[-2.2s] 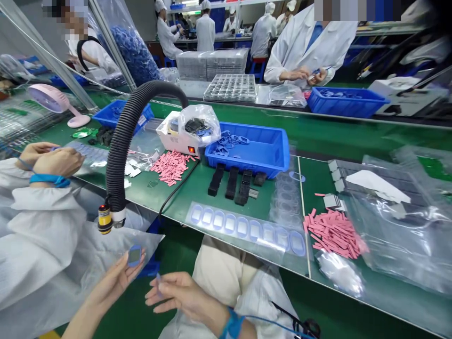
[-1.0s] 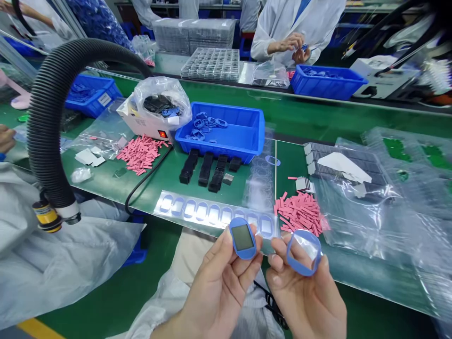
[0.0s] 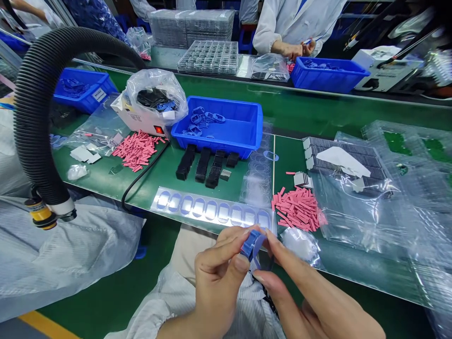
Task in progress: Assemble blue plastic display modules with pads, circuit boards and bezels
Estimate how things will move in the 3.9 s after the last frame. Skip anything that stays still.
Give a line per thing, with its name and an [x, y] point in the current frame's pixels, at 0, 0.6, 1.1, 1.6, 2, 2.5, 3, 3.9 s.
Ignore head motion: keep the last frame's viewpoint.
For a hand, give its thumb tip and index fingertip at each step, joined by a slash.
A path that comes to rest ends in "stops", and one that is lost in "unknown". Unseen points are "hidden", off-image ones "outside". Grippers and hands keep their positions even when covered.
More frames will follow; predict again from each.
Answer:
blue display module: [251, 246] [254, 250] [268, 239] [269, 259] [268, 264] [268, 266] [266, 262] [257, 261]
left hand: [248, 253]/[253, 236] [250, 258]/[255, 240] [265, 255]/[269, 231] [255, 267]/[285, 249] [286, 288]/[280, 259] [251, 254]/[267, 256] [257, 260]/[266, 260] [258, 263]/[252, 258]
right hand: [264, 264]/[282, 239] [264, 269]/[280, 242] [270, 254]/[291, 233] [275, 266]/[267, 246] [278, 267]/[270, 261] [267, 267]/[267, 263] [261, 265]/[279, 249] [269, 265]/[268, 258]

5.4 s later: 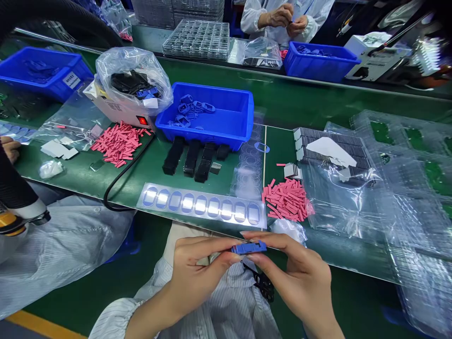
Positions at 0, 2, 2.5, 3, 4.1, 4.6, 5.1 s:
blue display module: [249, 249] hidden hidden [239, 246] [245, 242] [245, 243] [247, 246]
green circuit board: hidden outside outside [419, 139] [281, 224] [254, 243] [255, 246]
right hand: [252, 251]/[253, 246] [329, 227]/[310, 213] [389, 141]/[396, 141] [368, 152]/[373, 143] [286, 236]/[285, 206] [266, 257]/[260, 232] [267, 260]/[261, 238]

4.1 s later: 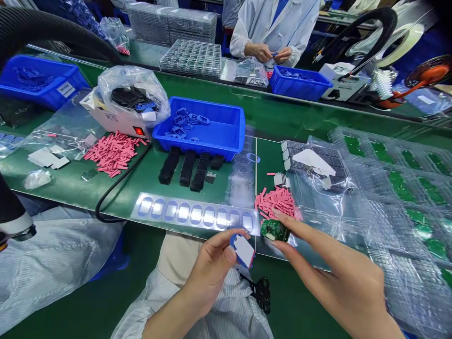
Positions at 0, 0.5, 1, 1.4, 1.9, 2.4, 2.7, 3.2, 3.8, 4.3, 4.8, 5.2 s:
blue display module: [242, 250] [242, 251] [244, 254] [246, 248] [266, 265] [263, 264] [262, 267] [256, 256] [254, 173] hidden hidden hidden
green circuit board: [275, 231] [252, 249] [253, 252] [250, 252] [273, 267] [275, 265] [272, 267] [270, 255] [266, 164] hidden hidden hidden
left hand: [236, 245]/[244, 232] [248, 264]/[242, 237] [254, 268]/[245, 241] [250, 258]/[247, 240] [264, 274]/[265, 252] [257, 267]/[264, 251] [252, 268]/[262, 254] [258, 275]/[259, 244] [223, 213]/[216, 189] [217, 212]/[218, 202] [215, 213]/[222, 210] [217, 217]/[223, 210]
right hand: [280, 243]/[277, 214] [262, 264]/[255, 240] [263, 267]/[257, 245] [267, 267]/[258, 254] [264, 274]/[262, 258] [267, 270]/[262, 265] [270, 270]/[258, 260] [272, 274]/[263, 250] [262, 176]/[258, 171] [277, 138]/[284, 130] [223, 173]/[225, 168] [211, 181]/[216, 180]

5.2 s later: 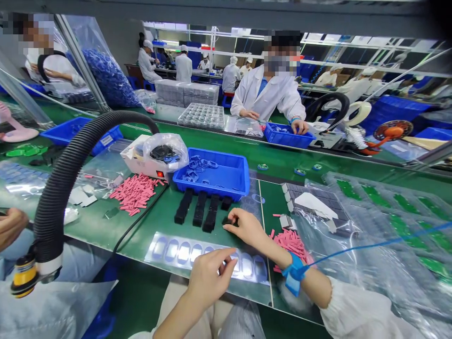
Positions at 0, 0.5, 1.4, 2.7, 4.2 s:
small dark LCD panel: [227, 221] [257, 294] [287, 337] [263, 306] outside
left hand: [232, 261]/[237, 253] [246, 284]/[265, 293] outside/[293, 318] [269, 317]/[265, 299] outside/[303, 330]
right hand: [224, 221]/[228, 221] [260, 287]/[252, 304] [298, 324]/[295, 330] [300, 316]/[289, 290] [299, 329]/[301, 333]

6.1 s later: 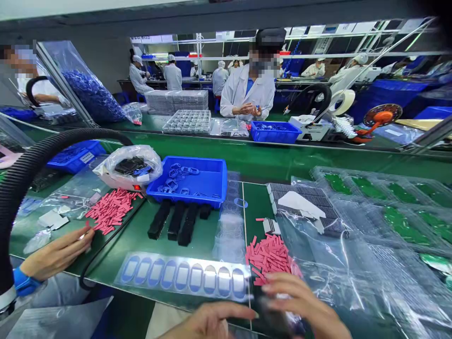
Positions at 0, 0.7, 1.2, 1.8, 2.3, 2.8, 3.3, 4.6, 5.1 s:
small dark LCD panel: [267, 303] [292, 271] [291, 267] [291, 271] [289, 268] [282, 314] outside [181, 324] [181, 313]
blue plastic frame: hidden hidden hidden [189, 173] [195, 180] [252, 325] outside [181, 324] [181, 314]
right hand: outside/[269, 307] [297, 282]/[297, 268] [297, 279]/[297, 268] [294, 280]/[295, 269] [293, 278]/[294, 268] [290, 318]/[287, 291] outside/[252, 323] [217, 213]/[224, 216] [201, 216]/[212, 222]

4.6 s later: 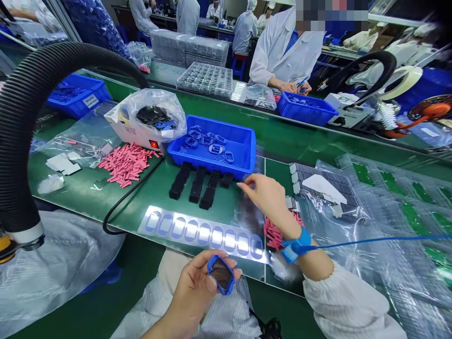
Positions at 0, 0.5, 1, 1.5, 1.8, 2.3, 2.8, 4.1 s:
small dark LCD panel: [221, 275] [219, 265] [216, 267] [236, 286] [263, 336] outside outside outside
blue plastic frame: [221, 275] [219, 266] [216, 267] [236, 287] [263, 336] outside outside outside
white rectangular pad: hidden hidden [288, 202] [281, 236] [267, 296] [278, 326] [277, 314] [130, 264]
left hand: [215, 274]/[224, 252] [213, 262]/[224, 249] [211, 261]/[221, 249] [227, 284]/[245, 272] outside/[272, 316] outside outside/[285, 338] outside/[27, 338]
right hand: [240, 182]/[245, 186] [222, 183]/[231, 190] [283, 205]/[282, 194] [282, 244]/[271, 219] [263, 317]/[248, 277] outside/[256, 309] [292, 332]/[291, 337] [123, 279]/[119, 270]

